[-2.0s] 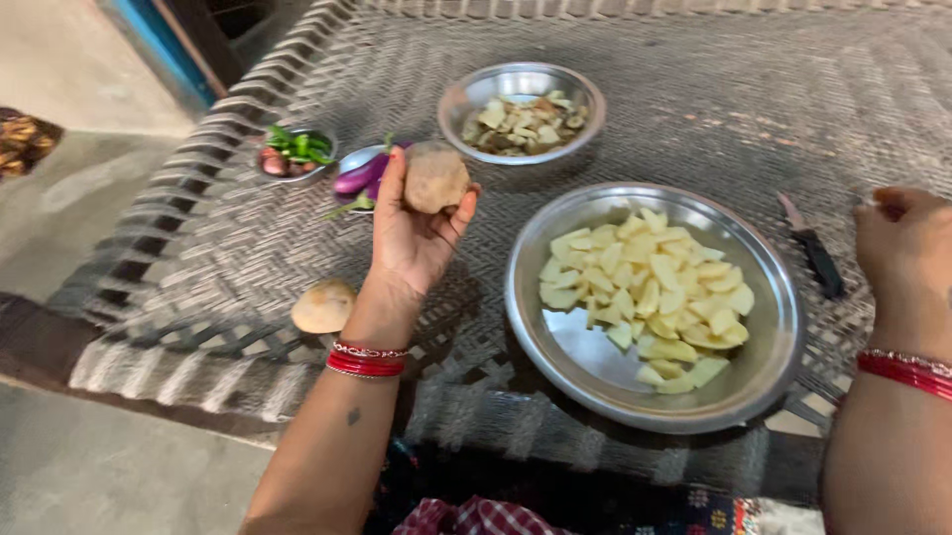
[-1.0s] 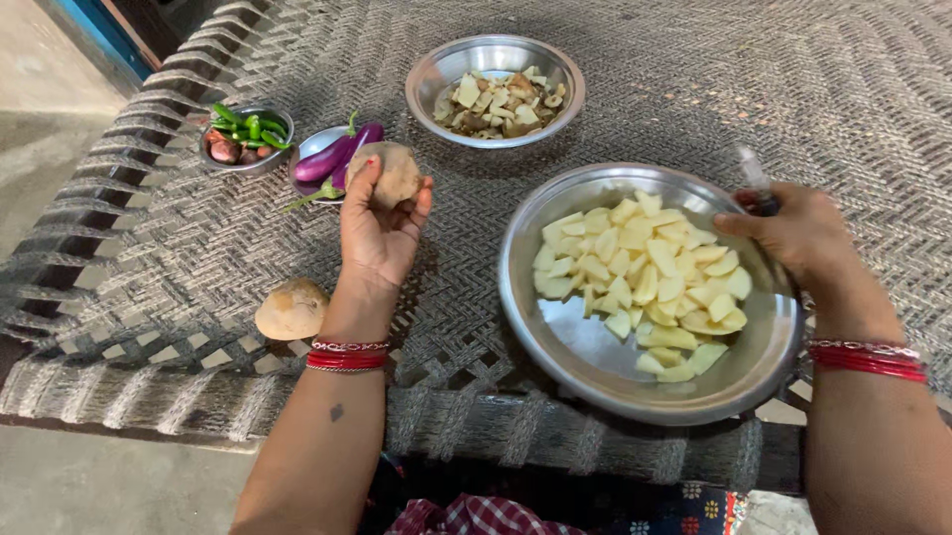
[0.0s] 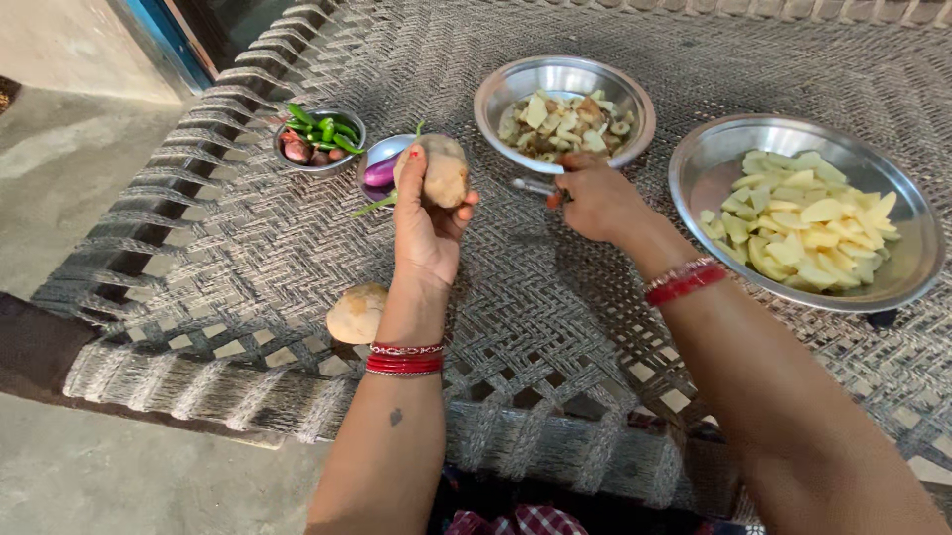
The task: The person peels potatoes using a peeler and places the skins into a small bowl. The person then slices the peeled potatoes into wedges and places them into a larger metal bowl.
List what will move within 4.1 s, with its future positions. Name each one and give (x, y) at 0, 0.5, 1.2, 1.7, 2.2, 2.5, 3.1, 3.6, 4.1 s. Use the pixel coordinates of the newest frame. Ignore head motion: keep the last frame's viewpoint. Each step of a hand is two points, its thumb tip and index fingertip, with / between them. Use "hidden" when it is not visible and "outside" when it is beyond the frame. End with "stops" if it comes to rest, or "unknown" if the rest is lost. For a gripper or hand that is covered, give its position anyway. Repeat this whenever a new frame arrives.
potato: (437, 169) (512, 194) (543, 233) (569, 248) (568, 238) (554, 233) (559, 239) (528, 225) (553, 240)
black-handled peeler: (541, 189) (642, 176) (608, 236) hidden hidden hidden hidden hidden (644, 254)
smaller steel bowl of potato peels: (565, 114) (596, 325) (612, 320) stops
left hand: (413, 152)/(440, 151) (486, 173)/(521, 175) (526, 185)/(557, 197) (549, 207)/(570, 204) (542, 205)/(566, 204) (519, 193)/(559, 194) (524, 201)/(577, 220) (510, 184)/(540, 186) (533, 204)/(565, 197)
right hand: (568, 205)/(556, 205) (618, 206)/(619, 159) (602, 251)/(585, 202) (556, 299)/(579, 185) (549, 288)/(548, 237) (552, 290)/(580, 197) (552, 294)/(553, 230) (576, 285)/(549, 226) (593, 272)/(594, 194)

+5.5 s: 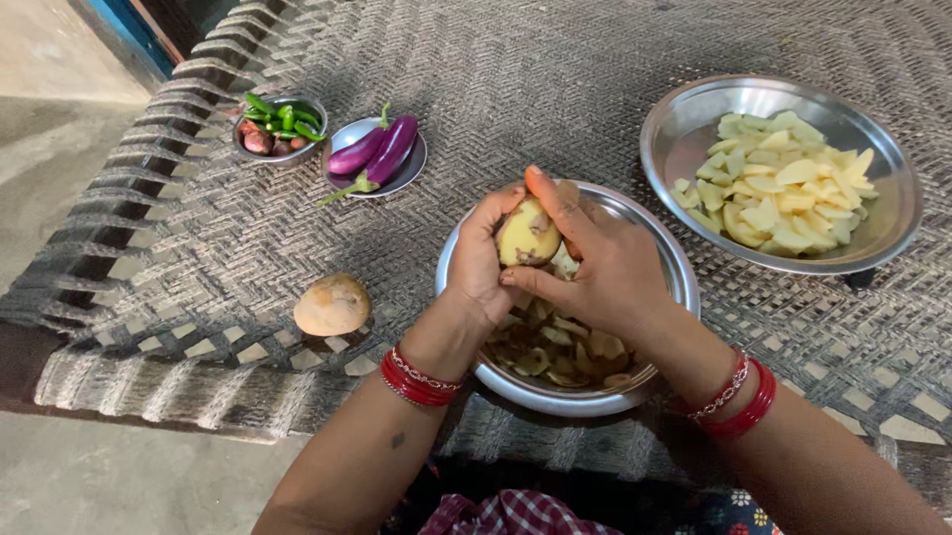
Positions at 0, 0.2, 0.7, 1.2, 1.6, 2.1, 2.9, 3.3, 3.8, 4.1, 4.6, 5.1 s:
potato: (528, 233) (525, 230) (493, 208) (522, 231) (531, 231) (499, 218) (524, 236) (517, 230) (522, 239) (516, 229) (526, 226) (519, 218)
black-handled peeler: hidden hidden (555, 215) hidden hidden hidden hidden hidden hidden hidden hidden (575, 234)
left hand: (511, 189)/(540, 188) (513, 194)/(540, 187) (464, 169)/(491, 165) (499, 186)/(527, 182) (516, 195)/(542, 186) (459, 173)/(497, 169) (496, 194)/(533, 189) (484, 199)/(516, 193) (498, 198)/(528, 192) (489, 199)/(522, 193) (495, 193)/(513, 185) (475, 190)/(511, 183)
right hand: (507, 285)/(531, 170) (509, 278)/(512, 198) (553, 239)/(532, 179) (531, 271)/(534, 186) (514, 275)/(524, 191) (547, 251)/(527, 194) (526, 288)/(545, 177) (522, 283)/(485, 253) (506, 294)/(535, 174) (513, 284)/(489, 244) (506, 272)/(539, 166) (518, 260)/(492, 224)

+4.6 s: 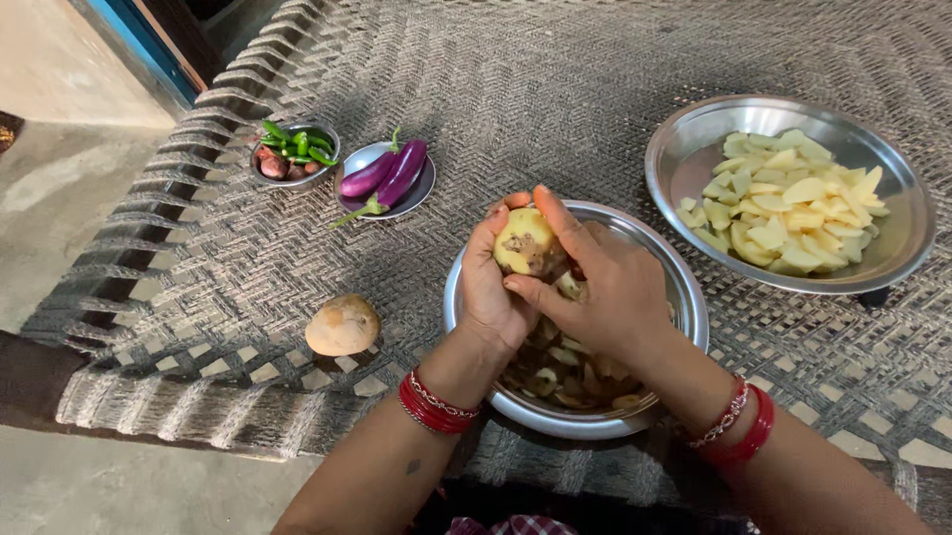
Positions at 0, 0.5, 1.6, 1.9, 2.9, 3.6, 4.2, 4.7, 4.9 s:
potato: (528, 244) (521, 235) (532, 257) (527, 240) (516, 238) (521, 243) (525, 249) (510, 231) (493, 199)
black-handled peeler: hidden (575, 253) hidden hidden (572, 247) hidden hidden (560, 280) (566, 295)
left hand: (497, 212)/(515, 204) (478, 209)/(513, 201) (509, 203)/(540, 205) (496, 202)/(523, 201) (482, 220)/(504, 190) (502, 210)/(513, 209) (505, 216)/(527, 210) (474, 212)/(493, 207) (472, 204)/(474, 180)
right hand: (508, 290)/(538, 187) (520, 278)/(493, 244) (515, 300)/(522, 208) (528, 290)/(497, 262) (528, 290)/(543, 185) (519, 295)/(510, 248) (510, 301)/(534, 198) (518, 300)/(503, 253) (559, 287)/(515, 235)

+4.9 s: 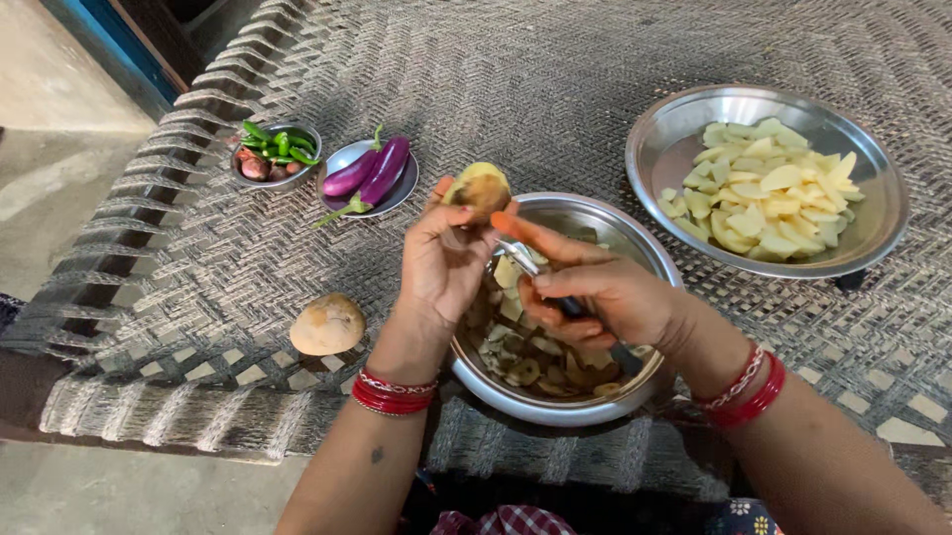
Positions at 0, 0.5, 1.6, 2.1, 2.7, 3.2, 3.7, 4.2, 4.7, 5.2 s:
potato: (479, 195) (474, 222) (501, 233) (508, 246) (511, 248) (503, 231) (460, 222) (489, 255) (509, 237) (505, 246)
black-handled peeler: (553, 290) hidden hidden hidden hidden hidden (585, 283) (598, 252) (569, 253) hidden
left hand: (457, 200)/(459, 175) (446, 181)/(484, 190) (480, 205)/(511, 204) (487, 197)/(524, 202) (490, 197)/(506, 196) (471, 191)/(496, 203) (438, 177)/(462, 183) (494, 199)/(531, 201) (482, 184)/(499, 192) (480, 195)/(504, 206)
right hand: (546, 282)/(502, 230) (546, 260)/(517, 209) (518, 291)/(472, 264) (496, 296)/(512, 204) (508, 294)/(518, 201) (511, 277)/(480, 242) (559, 245)/(525, 245) (580, 208)/(559, 210) (515, 273)/(518, 182) (500, 296)/(505, 224)

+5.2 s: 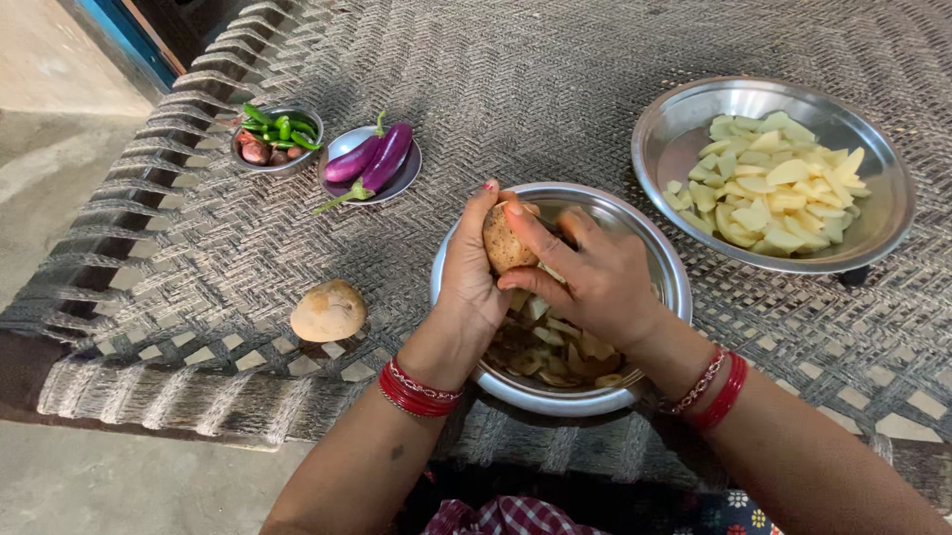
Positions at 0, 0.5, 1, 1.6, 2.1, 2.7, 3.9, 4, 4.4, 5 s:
potato: (510, 238) (524, 229) (516, 216) (513, 221) (523, 249) (513, 224) (519, 208) (516, 208) (490, 211) (518, 218)
black-handled peeler: hidden hidden hidden hidden hidden (545, 267) hidden hidden (570, 239) hidden
left hand: (486, 186)/(510, 197) (477, 185)/(534, 187) (465, 188)/(529, 204) (467, 196)/(526, 200) (508, 199)/(535, 198) (488, 189)/(519, 195) (474, 185)/(510, 189) (477, 183)/(500, 190) (467, 178)/(474, 181) (485, 189)/(526, 197)
right hand: (505, 287)/(513, 215) (511, 285)/(526, 173) (514, 257)/(505, 211) (532, 273)/(490, 245) (515, 304)/(519, 181) (526, 288)/(483, 258) (532, 243)/(520, 202) (535, 250)/(527, 196) (564, 241)/(529, 197) (511, 263)/(503, 213)

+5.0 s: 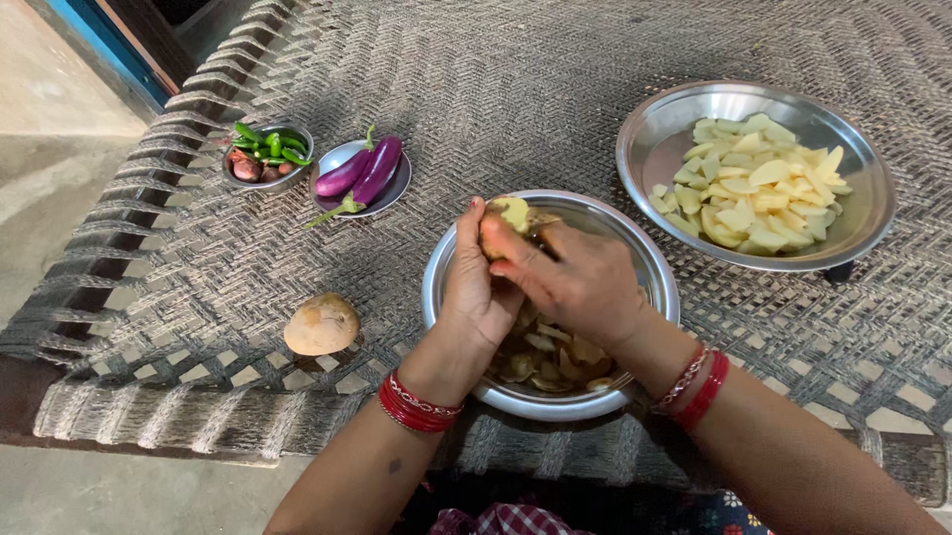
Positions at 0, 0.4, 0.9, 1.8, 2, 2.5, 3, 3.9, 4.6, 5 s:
potato: (506, 226) (506, 226) (511, 239) (502, 238) (501, 233) (487, 221) (445, 214) (470, 230) (509, 248) (505, 253)
black-handled peeler: hidden hidden hidden hidden hidden hidden (577, 281) (579, 250) hidden hidden
left hand: (472, 198)/(514, 205) (460, 204)/(499, 200) (482, 206)/(516, 201) (465, 201)/(500, 196) (466, 199)/(498, 198) (441, 202)/(467, 177) (395, 193)/(446, 174) (435, 200)/(474, 189) (483, 208)/(524, 205) (489, 212)/(523, 205)
right hand: (499, 271)/(489, 222) (540, 235)/(532, 182) (495, 287)/(513, 175) (495, 299)/(509, 192) (494, 290)/(497, 208) (530, 242)/(517, 194) (549, 248)/(516, 242) (563, 231)/(533, 207) (502, 311)/(510, 180) (496, 298)/(494, 216)

